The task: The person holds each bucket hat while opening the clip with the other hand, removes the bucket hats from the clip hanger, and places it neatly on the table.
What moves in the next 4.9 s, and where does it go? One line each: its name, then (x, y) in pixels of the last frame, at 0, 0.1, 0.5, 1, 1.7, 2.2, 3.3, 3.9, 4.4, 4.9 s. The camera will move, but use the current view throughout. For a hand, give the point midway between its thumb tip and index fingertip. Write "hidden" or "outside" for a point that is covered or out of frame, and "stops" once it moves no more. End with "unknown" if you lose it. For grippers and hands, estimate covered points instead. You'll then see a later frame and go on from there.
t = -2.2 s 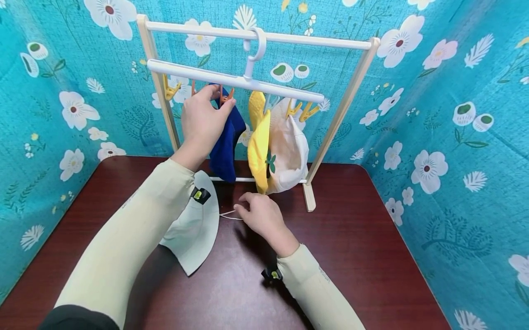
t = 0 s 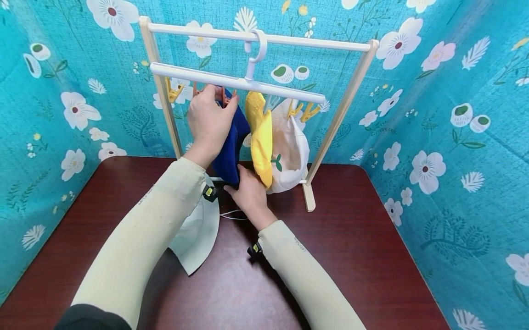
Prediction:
blue bucket hat: (231, 144) (231, 143) (232, 144) (230, 146) (231, 146) (229, 151) (232, 156) (234, 157) (235, 159) (238, 160)
right hand: (236, 176) (237, 175) (239, 178) (238, 177) (230, 177) (240, 174) (246, 175) (249, 178) (250, 180) (252, 183)

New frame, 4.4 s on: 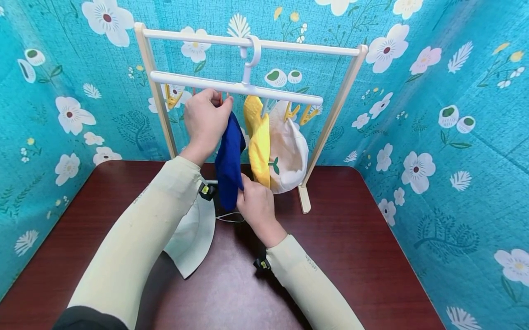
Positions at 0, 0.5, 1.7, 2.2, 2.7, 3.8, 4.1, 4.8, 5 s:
left hand: (231, 99) (233, 100) (235, 101) (237, 102) (233, 100) (222, 102) (218, 107) (211, 126) (210, 136)
right hand: (245, 182) (247, 184) (251, 190) stops

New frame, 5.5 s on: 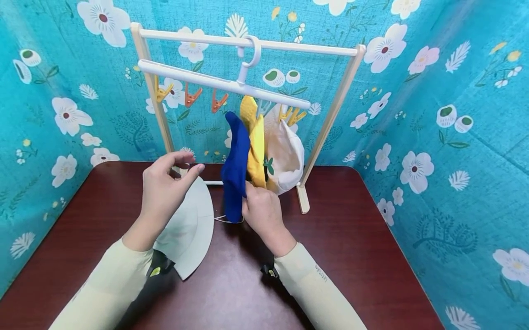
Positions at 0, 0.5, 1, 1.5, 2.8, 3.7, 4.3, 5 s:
blue bucket hat: (236, 168) (234, 169) (233, 170) (233, 172) (234, 178) (233, 187) (234, 190) (235, 195)
left hand: (203, 161) (203, 182) (204, 192) (205, 197) (191, 194) stops
right hand: (250, 190) (249, 192) (247, 192) (250, 195) (250, 200) (248, 202) (249, 202) (250, 207)

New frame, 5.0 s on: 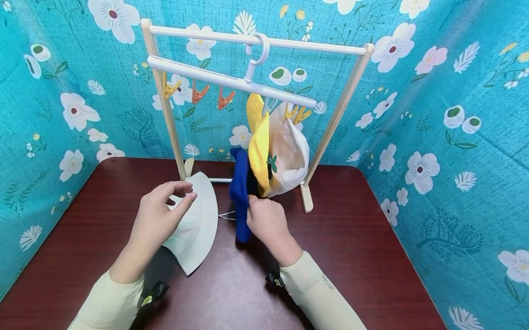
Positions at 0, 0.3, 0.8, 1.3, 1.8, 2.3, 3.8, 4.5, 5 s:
blue bucket hat: (241, 192) (240, 193) (240, 194) (239, 195) (234, 194) (228, 194) (219, 193) (217, 193) (214, 194)
right hand: (255, 205) (254, 205) (255, 206) (252, 205) (248, 206) (243, 208) (230, 214) (225, 217) (220, 218)

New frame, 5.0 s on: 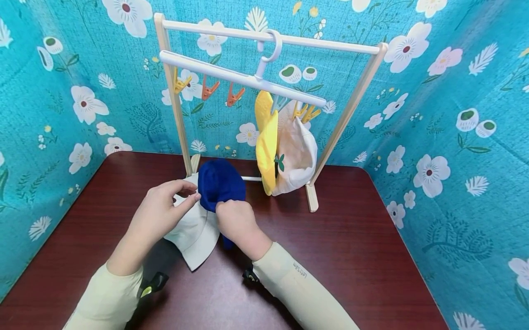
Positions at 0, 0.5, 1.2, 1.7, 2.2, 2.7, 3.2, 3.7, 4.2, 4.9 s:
blue bucket hat: (222, 191) (219, 192) (215, 195) (214, 197) (212, 199) (212, 201) (212, 201) (223, 208) stops
right hand: (227, 215) (221, 219) (216, 228) (217, 232) (215, 236) (217, 242) (219, 242) (228, 239) (243, 233) (267, 216)

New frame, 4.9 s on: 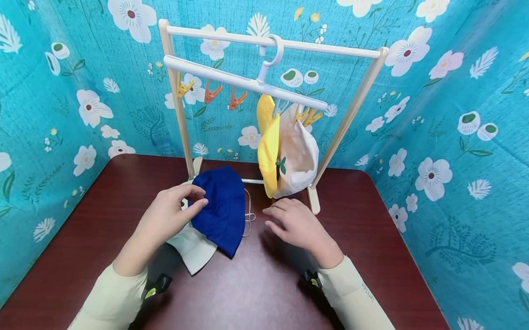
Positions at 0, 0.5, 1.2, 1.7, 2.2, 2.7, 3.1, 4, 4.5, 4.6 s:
left hand: (210, 199) (214, 201) (239, 194) (258, 171) (272, 155) (280, 138) (281, 128) (283, 114) (285, 109) (285, 109)
right hand: (269, 218) (278, 211) (279, 211) (280, 211) (281, 211) (282, 210) stops

